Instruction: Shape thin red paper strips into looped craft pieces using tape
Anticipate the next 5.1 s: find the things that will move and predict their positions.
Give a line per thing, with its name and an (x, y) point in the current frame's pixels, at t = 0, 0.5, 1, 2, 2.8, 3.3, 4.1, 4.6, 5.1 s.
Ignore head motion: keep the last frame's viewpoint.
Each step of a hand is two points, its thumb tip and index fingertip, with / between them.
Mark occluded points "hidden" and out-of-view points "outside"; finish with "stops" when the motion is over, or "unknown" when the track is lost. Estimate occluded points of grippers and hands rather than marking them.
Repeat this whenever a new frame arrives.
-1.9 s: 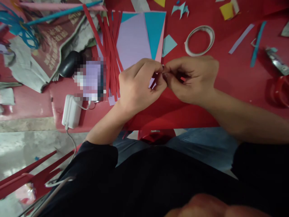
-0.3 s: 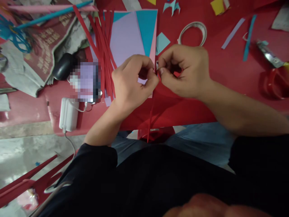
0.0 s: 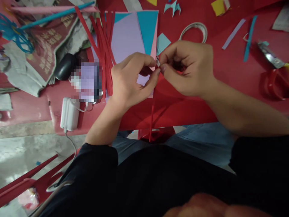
thin red paper stick: (153, 102) (148, 102) (148, 103) (154, 103) (159, 98) (154, 97) (154, 97) (157, 96) (153, 91)
small piece of tape: (158, 62) (157, 62) (157, 64) (156, 64) (164, 56) (166, 54) (167, 52) (155, 47) (146, 39)
left hand: (158, 71)/(153, 69) (157, 75)/(153, 69) (154, 71)/(154, 72) (154, 63)/(149, 69) (172, 76)/(157, 75) (172, 73)/(153, 78) (172, 69)/(156, 77) (167, 65)/(154, 76) (161, 54)/(150, 71)
right hand: (154, 68)/(163, 70) (154, 69)/(160, 73) (159, 74)/(161, 74) (156, 68)/(165, 74) (161, 57)/(169, 64) (167, 55)/(176, 64) (164, 59)/(175, 62) (167, 52)/(175, 54) (160, 86)/(168, 77)

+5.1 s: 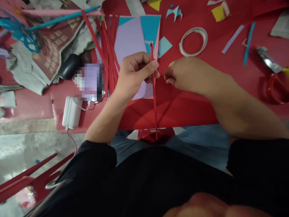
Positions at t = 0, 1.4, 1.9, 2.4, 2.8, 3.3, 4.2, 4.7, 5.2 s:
thin red paper stick: (154, 92) (147, 99) (148, 98) (150, 96) (149, 96) (149, 95) (148, 93) (147, 93) (146, 93)
small piece of tape: (149, 43) (171, 59) (171, 63) (172, 59) (173, 60) (172, 57) (172, 55) (173, 52) (170, 52)
left hand: (162, 57)/(151, 73) (171, 76)/(161, 72) (172, 77)/(162, 74) (172, 77)/(162, 74) (171, 77)/(161, 73) (172, 76)/(162, 73) (170, 70)/(158, 70) (170, 69)/(157, 67) (166, 61)/(158, 69)
right hand: (161, 87)/(169, 79) (178, 58)/(168, 63) (178, 58)/(169, 67) (178, 53)/(178, 60) (172, 61)/(170, 66) (177, 61)/(178, 61) (183, 49)/(184, 55) (178, 51)/(181, 60) (172, 57)/(175, 64)

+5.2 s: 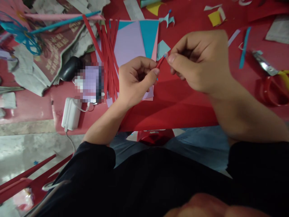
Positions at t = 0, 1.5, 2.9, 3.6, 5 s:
thin red paper stick: (144, 95) (146, 96) (147, 97) (144, 96) (146, 103)
small piece of tape: (167, 56) (169, 53) (168, 58) (157, 50) (162, 54)
left hand: (163, 65)/(156, 72) (158, 61)/(160, 74) (158, 63)/(157, 77) (150, 61)/(148, 77) (157, 60)/(158, 76)
right hand: (169, 60)/(172, 68) (163, 59)/(176, 57) (177, 65)/(173, 54) (160, 72)/(158, 51) (168, 68)/(171, 34)

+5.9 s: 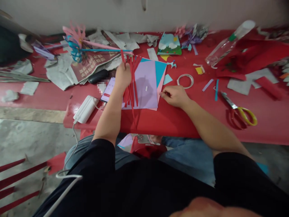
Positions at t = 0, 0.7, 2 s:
thin red paper stick: (130, 90) (146, 104) (148, 109)
left hand: (127, 63)/(129, 69) (156, 75)/(157, 84) (166, 86)/(159, 98)
right hand: (160, 93)/(166, 96) (151, 68)/(152, 66) (274, 85)/outside

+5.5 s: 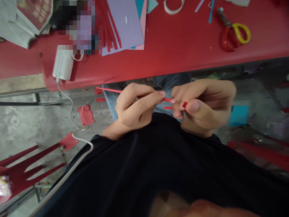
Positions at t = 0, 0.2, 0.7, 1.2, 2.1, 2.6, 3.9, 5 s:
thin red paper stick: (135, 94) (136, 95) (134, 95) (130, 95) (144, 27) (138, 25) (130, 15) (133, 34)
flat red paper strip: hidden hidden hidden hidden (164, 44) outside (151, 10) (144, 17)
left hand: (158, 100)/(166, 94) (158, 101)/(165, 94) (160, 100)/(165, 96) (159, 103)/(164, 98) outside/(160, 4) outside outside/(143, 3) outside

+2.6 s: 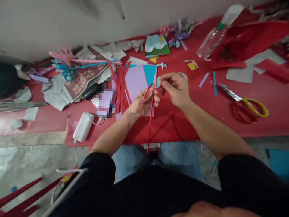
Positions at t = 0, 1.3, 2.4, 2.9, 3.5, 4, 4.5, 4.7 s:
thin red paper stick: (150, 118) (143, 112) (145, 112) (139, 100) (142, 91) (139, 88) (141, 85) (141, 86)
flat red paper strip: (145, 99) (162, 112) (155, 101) (137, 97) (138, 82) (122, 78) (131, 79) (130, 83)
left hand: (153, 92)/(157, 95) (157, 95)/(155, 100) (145, 81)/(142, 87) (128, 76)/(129, 82) (142, 84)/(143, 82) (140, 81)/(139, 80) (144, 83)/(143, 85) (143, 83)/(142, 86)
right hand: (163, 82)/(159, 81) (160, 89)/(157, 91) (162, 77)/(164, 83) (146, 116)/(149, 117) (147, 104)/(148, 108) (144, 102)/(146, 110) (146, 105)/(152, 110) (148, 103)/(152, 108)

